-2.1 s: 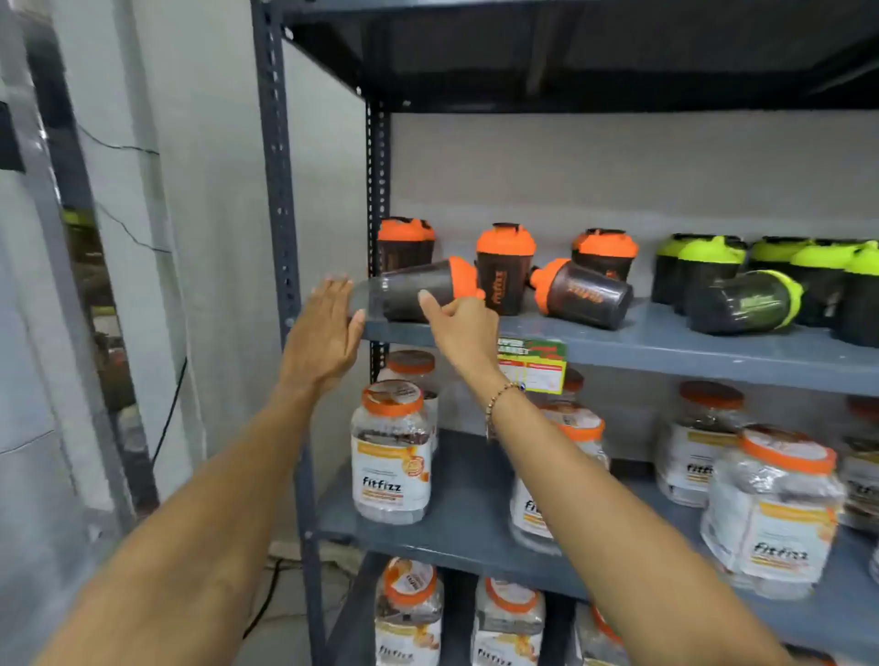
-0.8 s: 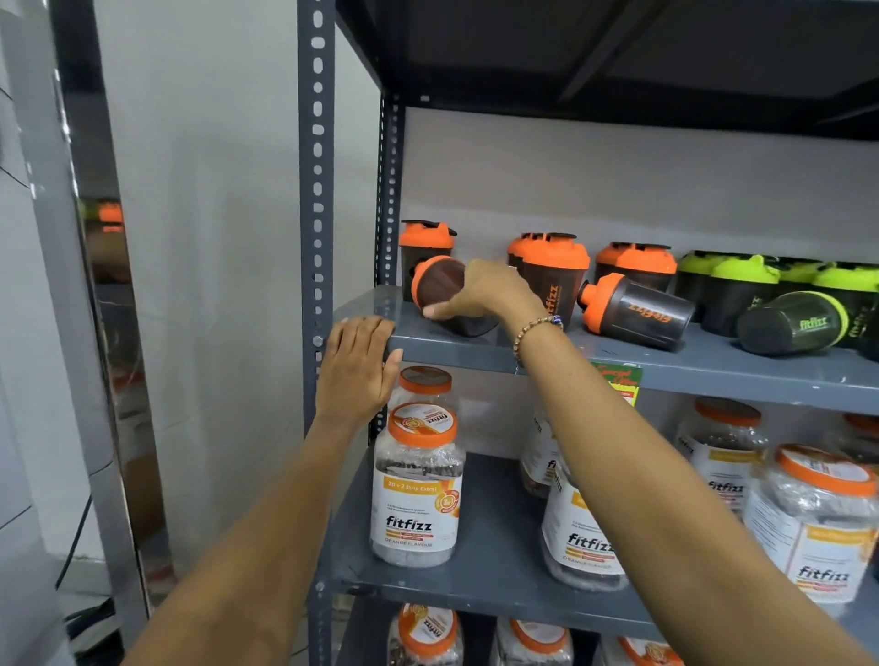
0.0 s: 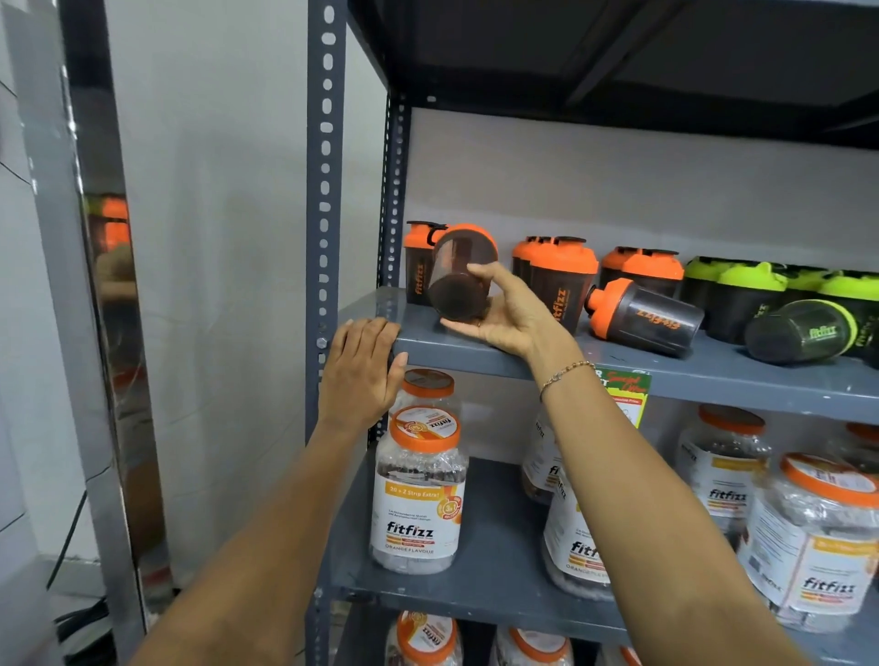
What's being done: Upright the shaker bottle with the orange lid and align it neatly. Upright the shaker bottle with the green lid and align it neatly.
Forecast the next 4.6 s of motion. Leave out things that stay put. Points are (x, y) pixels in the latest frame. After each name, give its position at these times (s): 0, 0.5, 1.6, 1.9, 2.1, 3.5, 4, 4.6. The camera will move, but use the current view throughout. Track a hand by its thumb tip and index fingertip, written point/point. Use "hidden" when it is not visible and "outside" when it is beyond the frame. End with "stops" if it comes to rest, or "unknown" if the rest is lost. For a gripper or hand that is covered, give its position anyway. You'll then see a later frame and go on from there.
black shaker bottle with orange lid: (461, 272) (452, 268) (443, 273) stops
black shaker bottle with orange lid: (646, 317) (646, 317) (646, 317) (646, 317) (646, 317) (654, 298) stops
black shaker bottle with green lid: (801, 332) (801, 332) (801, 332) (801, 332) (801, 332) (801, 332) (790, 333) (764, 331)
left hand: (400, 352)/(390, 329) (401, 352)/(392, 328) (441, 345)/(433, 332) (544, 367)/(529, 352) (542, 366)/(521, 352) (549, 369)/(527, 353) (635, 374)/(611, 362) (774, 388)/(736, 381)
right hand: (466, 268)/(459, 274) (449, 282)/(451, 281) (571, 286)/(560, 275) (692, 292)/(697, 289) (674, 322)/(689, 301) (638, 349)/(645, 329) outside/(852, 348) (856, 298)/(837, 344)

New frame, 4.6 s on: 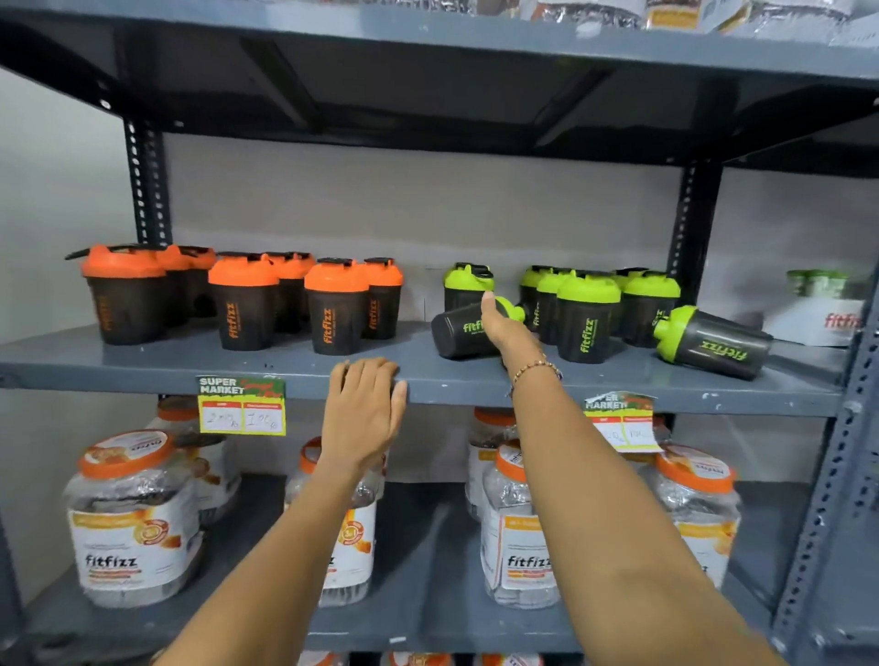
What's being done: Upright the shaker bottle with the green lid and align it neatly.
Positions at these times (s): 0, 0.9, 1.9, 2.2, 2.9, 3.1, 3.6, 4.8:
black shaker bottle with green lid: (472, 328) (474, 330) (478, 304) (456, 305) (459, 309) stops
black shaker bottle with green lid: (714, 343) (714, 343) (714, 343) (714, 343) (714, 343) (714, 343) (714, 343) (689, 297)
left hand: (399, 381)/(390, 377) (389, 388)/(387, 375) (369, 391)/(363, 372) (369, 391)/(363, 371) (369, 389)/(364, 376) (375, 386)/(374, 373) (574, 395)/(557, 383) (589, 394)/(561, 383)
right hand: (484, 293)/(507, 335) (457, 299)/(482, 333) (449, 324)/(471, 332) (434, 330)/(473, 338) (427, 345)/(473, 345) (464, 349)/(488, 340) (689, 317)/(675, 311) (687, 322)/(674, 325)

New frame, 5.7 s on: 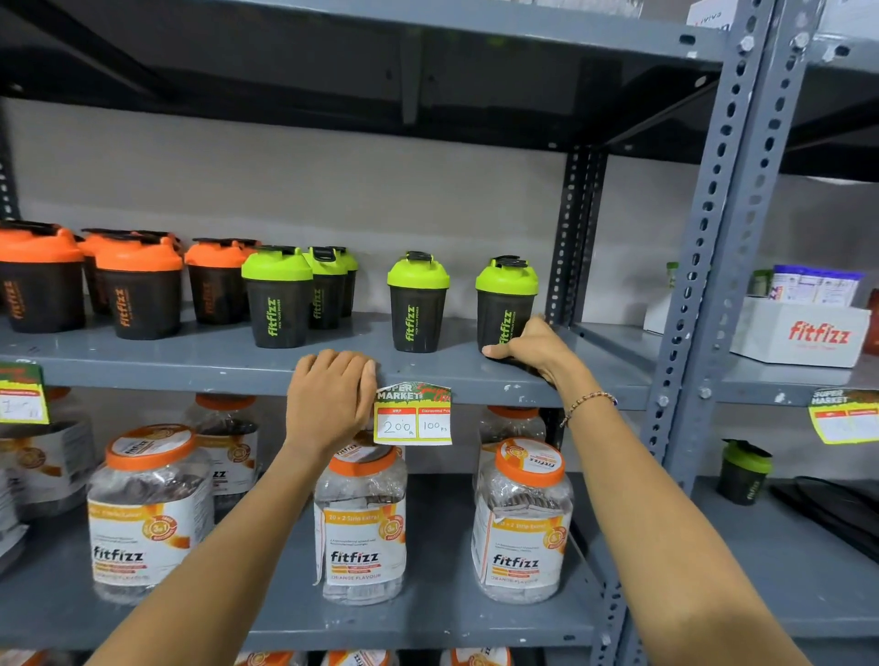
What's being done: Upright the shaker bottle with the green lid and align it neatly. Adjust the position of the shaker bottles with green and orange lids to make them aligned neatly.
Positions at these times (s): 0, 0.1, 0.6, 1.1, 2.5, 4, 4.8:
black shaker bottle with green lid: (277, 297) (277, 297) (277, 297) (277, 297) (277, 297) (302, 291) (305, 299)
black shaker bottle with green lid: (505, 305) (506, 305) (517, 305) (530, 308) stops
left hand: (370, 363)/(364, 373) (372, 334)/(365, 347) (444, 332)/(377, 301) (431, 337)/(391, 321) (395, 322)/(373, 312) (316, 334)/(269, 316) (49, 309)/outside
right hand: (477, 353)/(518, 327) (474, 345)/(539, 315) (491, 342)/(540, 322) (505, 347)/(552, 327) (495, 328)/(509, 321) (384, 338)/(437, 322) (90, 323)/(191, 301)

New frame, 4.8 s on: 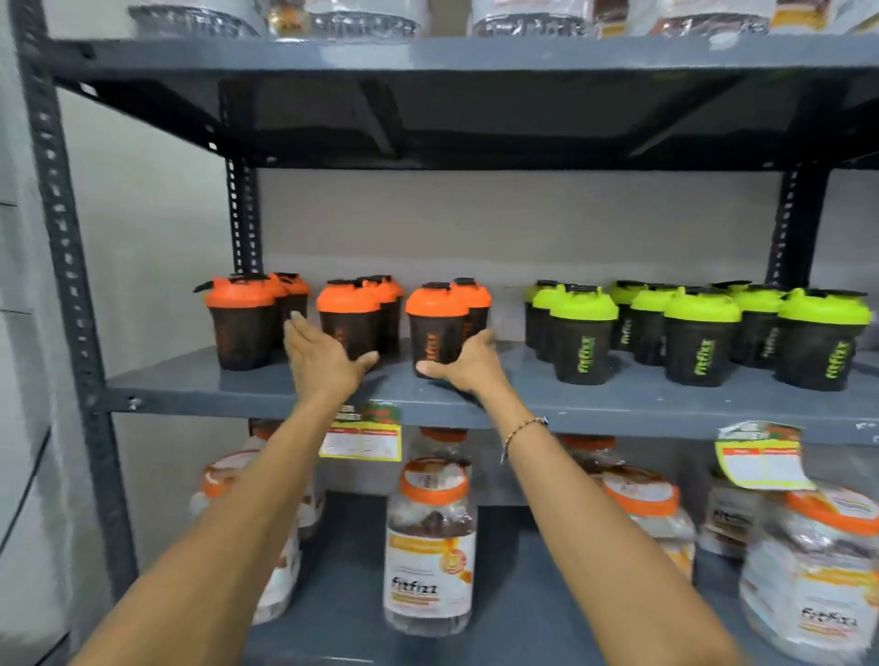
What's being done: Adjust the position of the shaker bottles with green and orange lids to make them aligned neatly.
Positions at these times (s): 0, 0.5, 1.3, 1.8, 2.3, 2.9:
black shaker bottle with orange lid: (437, 330) (445, 329) (462, 329) stops
left hand: (373, 354)/(290, 316) (368, 357)/(324, 349) (361, 363)/(320, 346) (260, 341)/(186, 324) (253, 355)/(206, 332) (245, 355)/(200, 335)
right hand: (415, 367)/(475, 342) (419, 370)/(468, 353) (441, 370)/(478, 353) (334, 359)/(384, 341) (319, 362)/(374, 343) (314, 362)/(369, 345)

